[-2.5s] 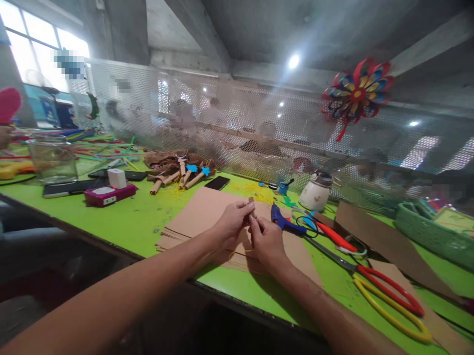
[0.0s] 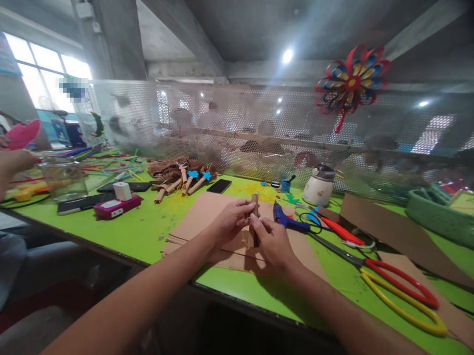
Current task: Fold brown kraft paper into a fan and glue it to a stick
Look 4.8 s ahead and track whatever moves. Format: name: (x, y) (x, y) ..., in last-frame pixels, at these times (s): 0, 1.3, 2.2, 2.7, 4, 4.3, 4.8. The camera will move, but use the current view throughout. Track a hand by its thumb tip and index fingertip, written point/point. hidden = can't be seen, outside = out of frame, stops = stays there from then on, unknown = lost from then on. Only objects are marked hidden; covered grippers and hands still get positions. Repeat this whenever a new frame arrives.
folded brown kraft paper fan: (255, 219) (246, 216) (245, 212) (245, 215) stops
blue hot glue gun: (285, 219) (279, 216) (303, 192) (283, 202) (278, 207) stops
left hand: (256, 206)/(256, 207) (247, 200)/(251, 204) (245, 199)/(247, 200) (247, 200)/(249, 204) (254, 203)/(252, 206) stops
right hand: (253, 219)/(251, 233) (287, 220)/(282, 218) (299, 199)/(296, 202) (291, 209)/(285, 220) (284, 214)/(288, 229) stops

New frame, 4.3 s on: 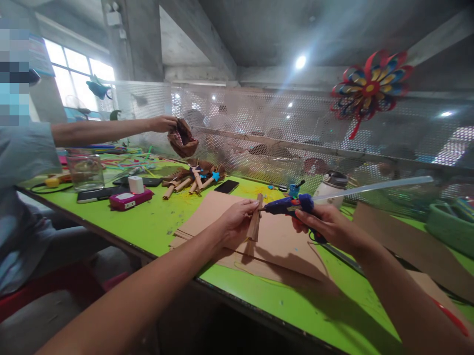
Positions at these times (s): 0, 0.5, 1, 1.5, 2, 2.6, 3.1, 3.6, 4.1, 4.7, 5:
folded brown kraft paper fan: (255, 219) (256, 218) (255, 218) (256, 219) (256, 219) (255, 217) (254, 214) (260, 210) stops
blue hot glue gun: (292, 206) (292, 207) (290, 211) (291, 210) (289, 212) (300, 200) (284, 217) (288, 219) stops
right hand: (296, 214)/(298, 229) (296, 215)/(297, 229) (295, 219)/(298, 235) (295, 218)/(299, 233) (296, 220)/(300, 236) (297, 207)/(297, 214) (292, 226)/(286, 214) (263, 216)/(264, 227) (261, 221)/(263, 234) stops

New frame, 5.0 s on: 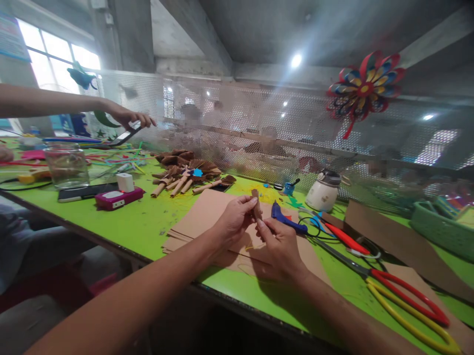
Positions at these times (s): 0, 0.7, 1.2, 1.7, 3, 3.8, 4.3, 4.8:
folded brown kraft paper fan: (258, 212) (261, 211) (259, 216) (262, 217) (259, 212) (248, 215) (246, 215) (245, 213)
right hand: (259, 223)/(256, 236) (262, 221)/(260, 234) (258, 223)/(260, 240) (262, 218)/(258, 237) (261, 216)/(257, 236) (256, 230)/(253, 242) (273, 212)/(273, 224) (270, 216)/(276, 225)

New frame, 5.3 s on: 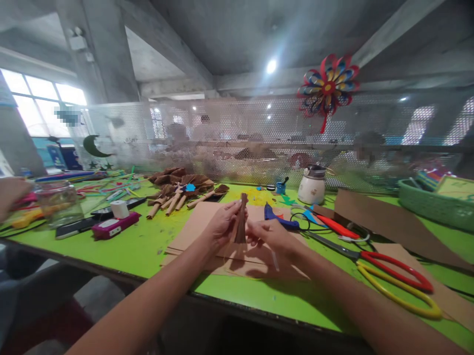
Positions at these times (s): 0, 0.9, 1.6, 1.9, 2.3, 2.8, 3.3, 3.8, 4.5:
folded brown kraft paper fan: (241, 219) (244, 221) (254, 244) (254, 242) (253, 239) (253, 240) (252, 240) (252, 241) (258, 238)
left hand: (243, 203)/(245, 209) (220, 191)/(221, 193) (260, 233)/(265, 241) (261, 238)/(265, 242) (260, 235)/(265, 237) (260, 238)/(263, 241) (261, 239)/(264, 241) (261, 240)/(263, 243) (267, 236)/(265, 243)
right hand: (247, 224)/(247, 239) (265, 227)/(256, 226) (268, 225)/(254, 226) (266, 224)/(252, 216) (265, 222)/(254, 210) (265, 213)/(255, 211) (264, 217)/(255, 212) (264, 218)/(255, 214) (263, 228)/(256, 215)

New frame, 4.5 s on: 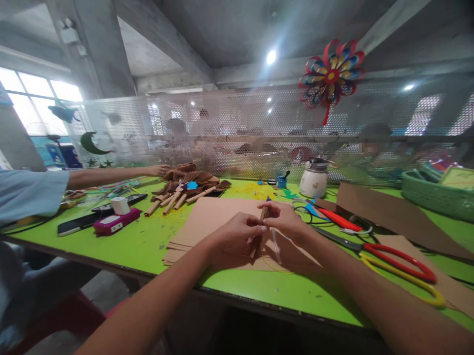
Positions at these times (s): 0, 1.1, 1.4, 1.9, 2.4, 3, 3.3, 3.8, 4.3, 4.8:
folded brown kraft paper fan: (260, 232) (261, 233) (264, 229) (261, 230) (266, 227) (263, 230) (256, 212) (227, 184) (222, 173) (221, 183)
left hand: (269, 230)/(267, 237) (265, 225)/(271, 228) (270, 229)/(274, 228) (269, 233)/(274, 226) (273, 236)/(278, 230) (269, 225)/(275, 233) (260, 214)/(265, 217) (228, 182)/(235, 178) (225, 172)/(231, 172) (224, 182)/(225, 180)
right hand: (264, 222)/(257, 209) (267, 217)/(259, 203) (269, 217)/(262, 200) (262, 211)/(261, 203) (268, 204)/(268, 200) (264, 208)/(263, 200) (265, 213)/(262, 205) (274, 212)/(268, 208) (263, 174)/(262, 177) (264, 184)/(269, 192)

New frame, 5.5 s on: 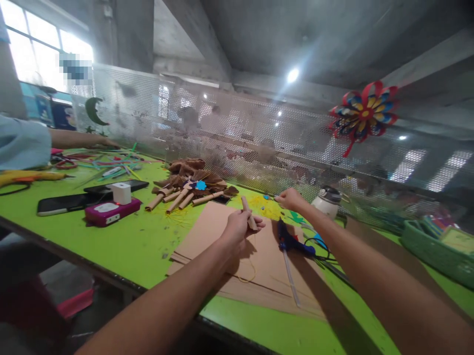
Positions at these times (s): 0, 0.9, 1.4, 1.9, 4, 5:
folded brown kraft paper fan: (249, 214) (251, 218) (248, 174) (250, 208) hidden (277, 231)
thin yellow string: hidden (279, 177) (266, 160) (266, 233) (286, 213) (285, 191)
left hand: (254, 212)/(255, 215) (255, 217)/(256, 216) (252, 175)/(252, 172) (254, 206)/(257, 204) unknown
right hand: (276, 199)/(279, 204) (278, 158)/(278, 159) (268, 152)/(273, 154) (270, 227)/(273, 237) (300, 212)/(291, 216) (287, 177)/(289, 184)

